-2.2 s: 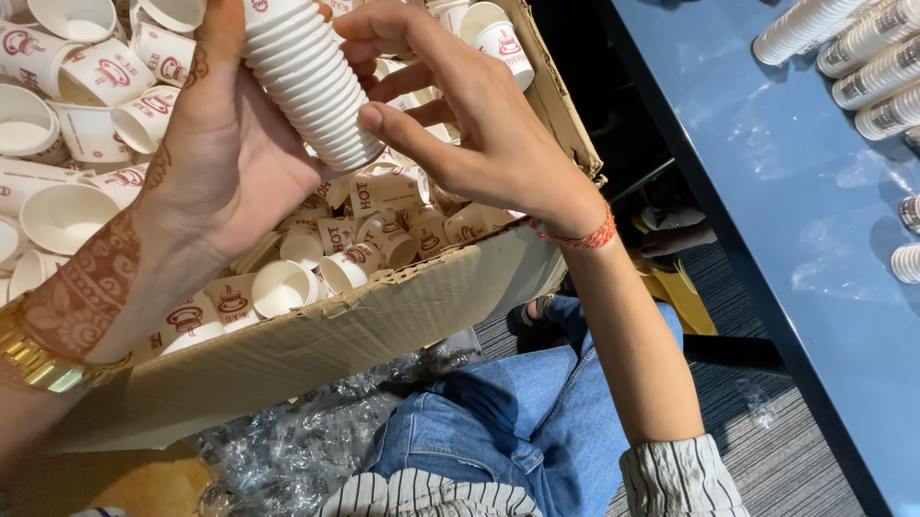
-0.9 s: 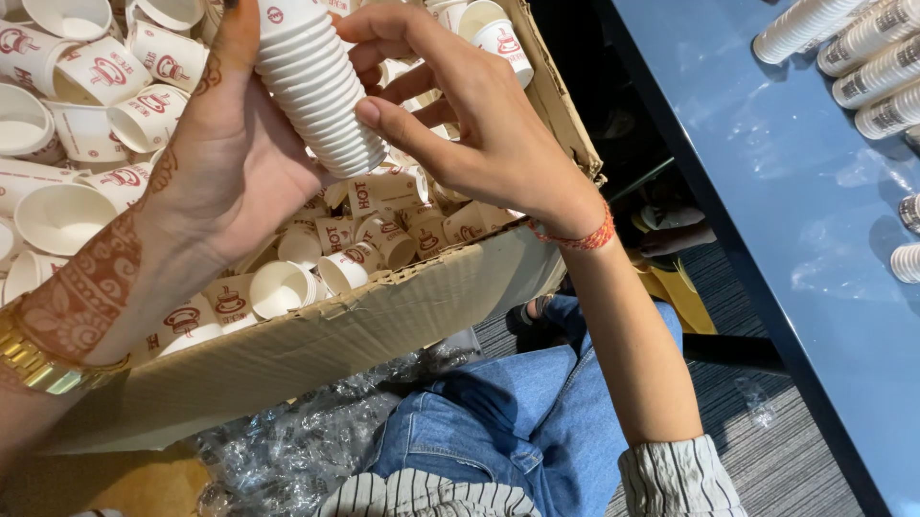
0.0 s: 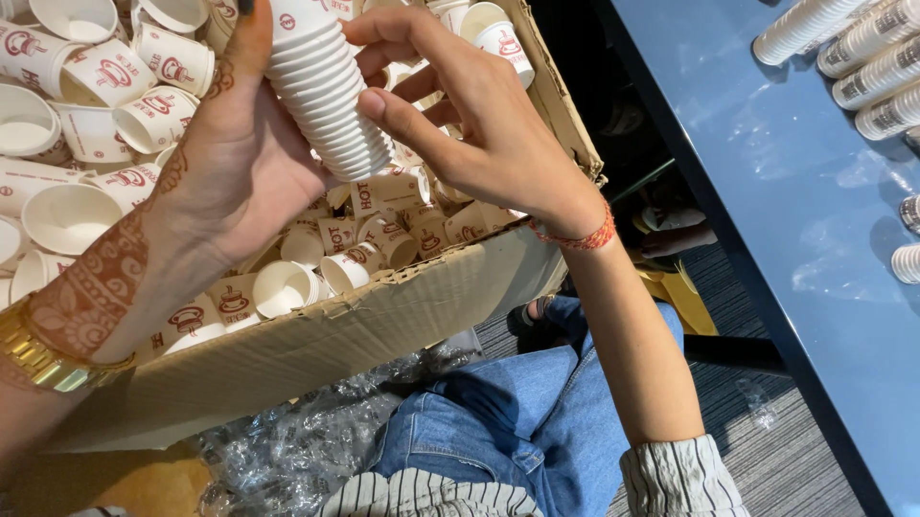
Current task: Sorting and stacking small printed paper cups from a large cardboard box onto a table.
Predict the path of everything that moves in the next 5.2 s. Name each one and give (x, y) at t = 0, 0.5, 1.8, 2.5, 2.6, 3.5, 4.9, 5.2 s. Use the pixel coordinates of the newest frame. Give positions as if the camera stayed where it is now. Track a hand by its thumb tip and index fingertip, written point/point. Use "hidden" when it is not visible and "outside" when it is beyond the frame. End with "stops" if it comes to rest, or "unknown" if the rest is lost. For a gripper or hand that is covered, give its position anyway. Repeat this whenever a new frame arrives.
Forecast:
tall stack of printed paper cups: (323, 88) (326, 89) (338, 94) (340, 97) (339, 97) (344, 103) (381, 79) (415, 57)
left hand: (248, 17)/(363, 15) (252, 19)/(360, 22) (281, 52)/(340, 37) (283, 52)/(350, 45) (286, 55)/(345, 47) (292, 65)/(344, 57) (324, 83)/(328, 12) (310, 75)/(321, 61)
right hand: (365, 103)/(356, 37) (364, 101)/(352, 32) (373, 97)/(367, 51) (376, 97)/(382, 68) (376, 93)/(382, 72) (376, 91)/(384, 75) (378, 171)/(390, 24) (388, 129)/outside

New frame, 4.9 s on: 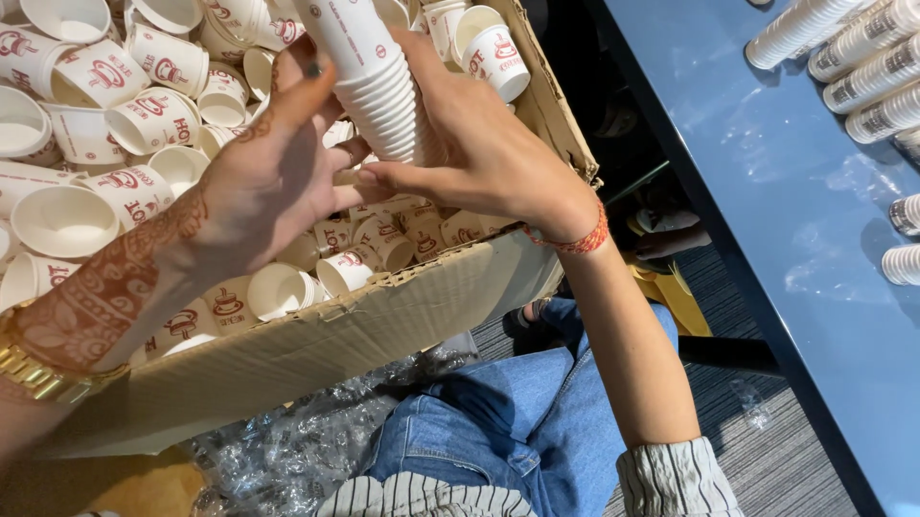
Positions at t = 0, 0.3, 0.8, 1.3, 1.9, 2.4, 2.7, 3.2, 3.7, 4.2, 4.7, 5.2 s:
tall stack of printed paper cups: (377, 79) (411, 57) (403, 61) (386, 69) (390, 113) (380, 94) (398, 52) (390, 60) stops
small white paper cup with red print: hidden hidden hidden (266, 52) (352, 99) (349, 82) hidden hidden hidden hidden hidden hidden
small white paper cup with red print: hidden hidden hidden hidden hidden hidden hidden (341, 98) (341, 98) (326, 97) (324, 88) (297, 97)
left hand: (320, 83)/(323, 12) (305, 76)/(317, 61) (281, 194)/(308, 106) (282, 109)/(225, 7) (329, 125)/(363, 17) (308, 132)/(322, 11) (297, 156)/(332, 70) (313, 204)/(355, 129) (325, 194)/(330, 81) (332, 117)/(320, 66) (314, 122)/(314, 38) (339, 131)/(302, 46)
right hand: (374, 172)/(385, 24) (384, 129)/outside (391, 140)/(418, 6) (397, 153)/(413, 46) (406, 173)/(389, 69) (391, 157)/(392, 72) (398, 125)/(411, 36) (400, 136)/(411, 40) (401, 139)/(411, 49) stops

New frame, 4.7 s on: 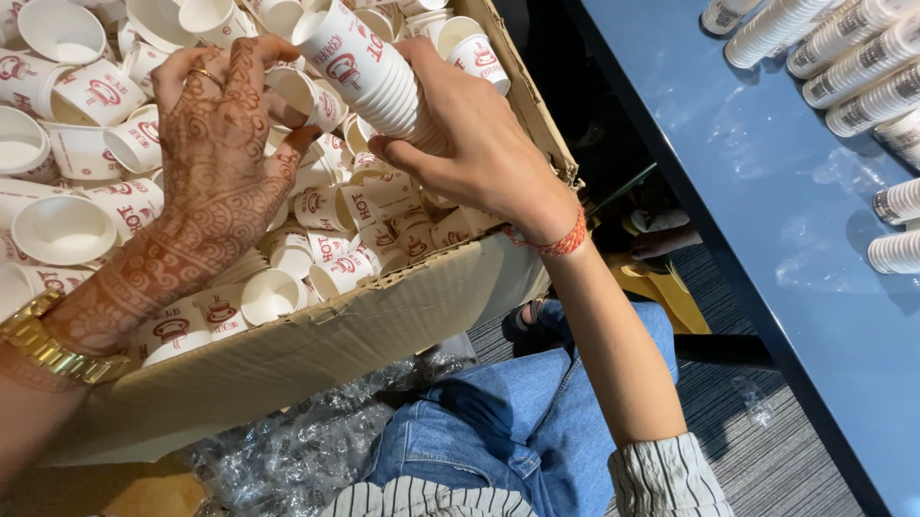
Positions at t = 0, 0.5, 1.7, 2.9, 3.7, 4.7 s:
tall stack of printed paper cups: (365, 73) (361, 74) (355, 105) (351, 52) (370, 52) outside
small white paper cup with red print: (302, 99) (276, 109) (282, 109) (310, 17) hidden hidden
left hand: (295, 133)/(290, 52) (320, 141)/(279, 60) (331, 118)/(247, 26) (298, 111)/(234, 15) (315, 117)/(268, 26) (324, 198)/(336, 177)
right hand: (377, 147)/(384, 58) (377, 149)/(385, 59) (393, 171)/(384, 82) (360, 136)/(379, 49) (365, 130)/(389, 21) (387, 102)/outside

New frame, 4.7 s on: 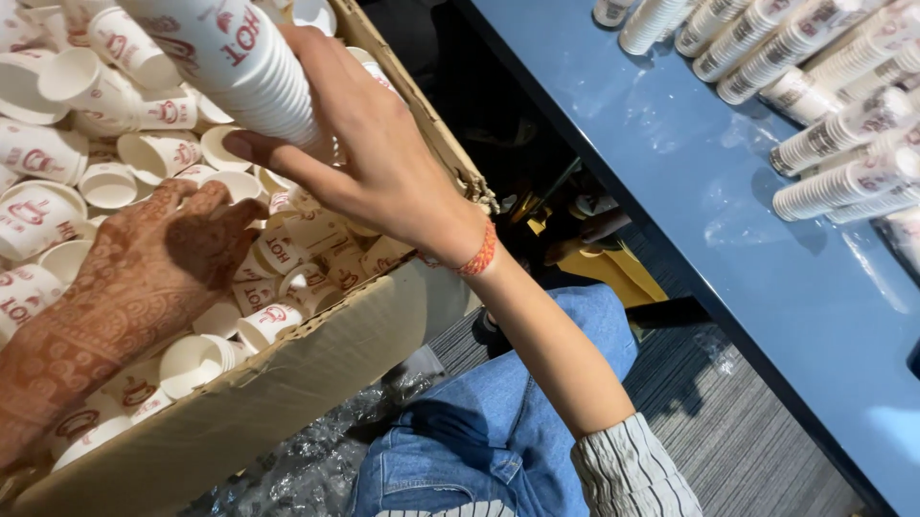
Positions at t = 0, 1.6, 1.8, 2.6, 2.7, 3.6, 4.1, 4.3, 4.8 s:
tall stack of printed paper cups: (244, 65) (815, 212) (813, 212) (819, 211) (821, 210) (834, 222) stops
small white paper cup with red print: hidden hidden hidden hidden hidden (251, 180) (276, 204) (281, 212) (287, 218)
right hand: (264, 153)/(277, 37) (766, 216)/(806, 214) (763, 214)/(804, 213) (768, 214)/(809, 213) (770, 213)/(812, 211) (361, 261)/(338, 132) (303, 235)/(305, 182) (330, 237)/(323, 185) (341, 247)/(335, 196)

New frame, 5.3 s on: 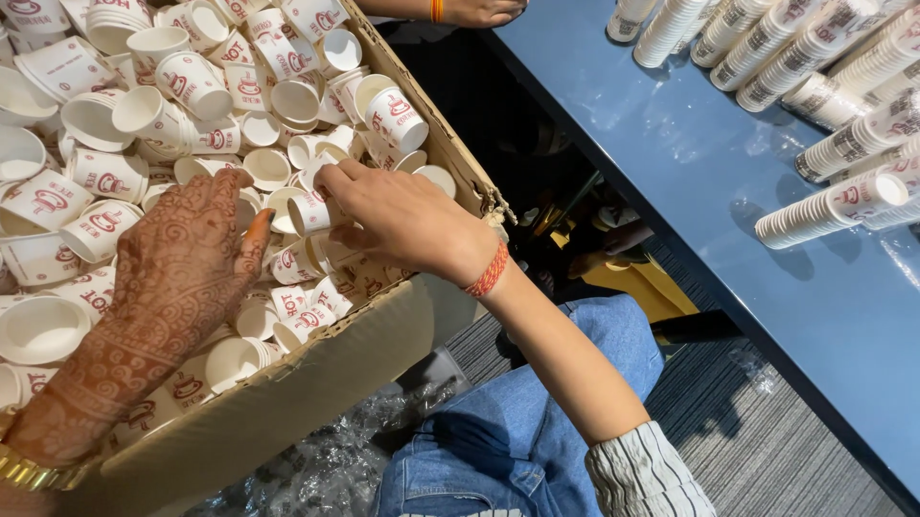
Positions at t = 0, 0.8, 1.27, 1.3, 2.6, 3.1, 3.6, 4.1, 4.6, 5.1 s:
small white paper cup with red print: (299, 211) (308, 211) (309, 209) (309, 209) (308, 209) (311, 209) (303, 203) (304, 192) (302, 201) (301, 206)
small white paper cup with red print: (241, 210) (233, 190) (233, 195) (233, 195) (264, 244) (255, 221) (242, 164) (255, 175) (281, 196) hidden
left hand: (262, 220)/(231, 188) (263, 197)/(234, 158) (267, 196)/(231, 159) (266, 195)/(231, 157) (263, 219)/(231, 205) (274, 207)/(221, 193) (269, 185)/(213, 120) (259, 180)/(199, 156) (288, 214)/(253, 178) (276, 204)/(245, 161)
right hand: (343, 239)/(337, 189) (341, 238)/(335, 192) (340, 238)/(339, 193) (340, 238)/(338, 193) (342, 235)/(342, 191) (342, 236)/(345, 193) (339, 234)/(345, 196) (303, 225)/(324, 179) (306, 236)/(326, 177) (308, 244)/(330, 190)

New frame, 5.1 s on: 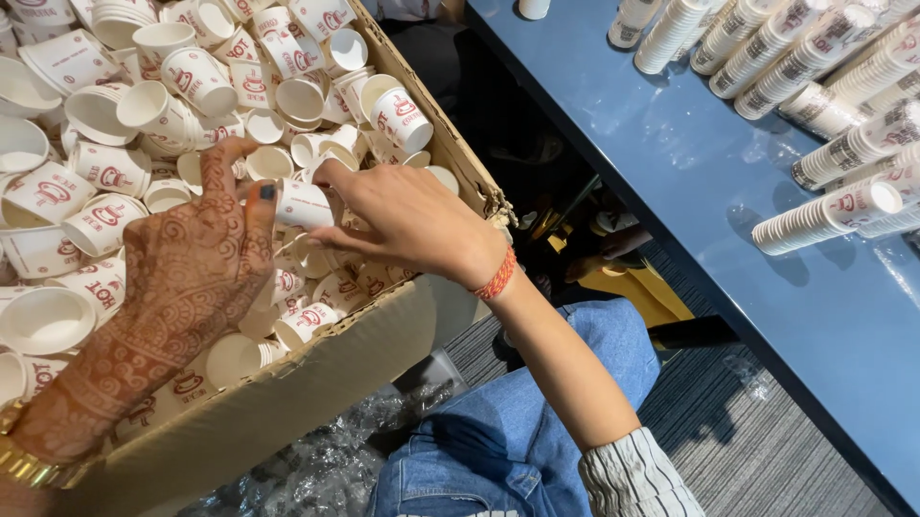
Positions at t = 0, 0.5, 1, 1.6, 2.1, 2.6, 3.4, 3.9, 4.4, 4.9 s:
small white paper cup with red print: (305, 204) (304, 193) (303, 193) (301, 177) (304, 178) (308, 178) (315, 167) (293, 187) (323, 219) (298, 203)
small white paper cup with red print: hidden (232, 200) (257, 189) (252, 188) (249, 206) (253, 209) (248, 180) (251, 182) (303, 214) hidden
left hand: (279, 202)/(249, 158) (264, 256)/(250, 202) (265, 223)/(267, 169) (269, 222)/(236, 135) (282, 232)/(220, 165) (297, 214)/(228, 168) (273, 192)/(244, 140) (277, 221)/(242, 116) (313, 240)/(318, 158) (308, 246)/(279, 127)
right hand: (311, 242)/(334, 189) (312, 225)/(338, 179) (311, 227)/(329, 178) (306, 206)/(324, 158) (308, 206)/(331, 161) (310, 207)/(332, 161) (317, 195)/(345, 153) (299, 206)/(308, 156) (325, 231)/(335, 196) (303, 225)/(310, 171)

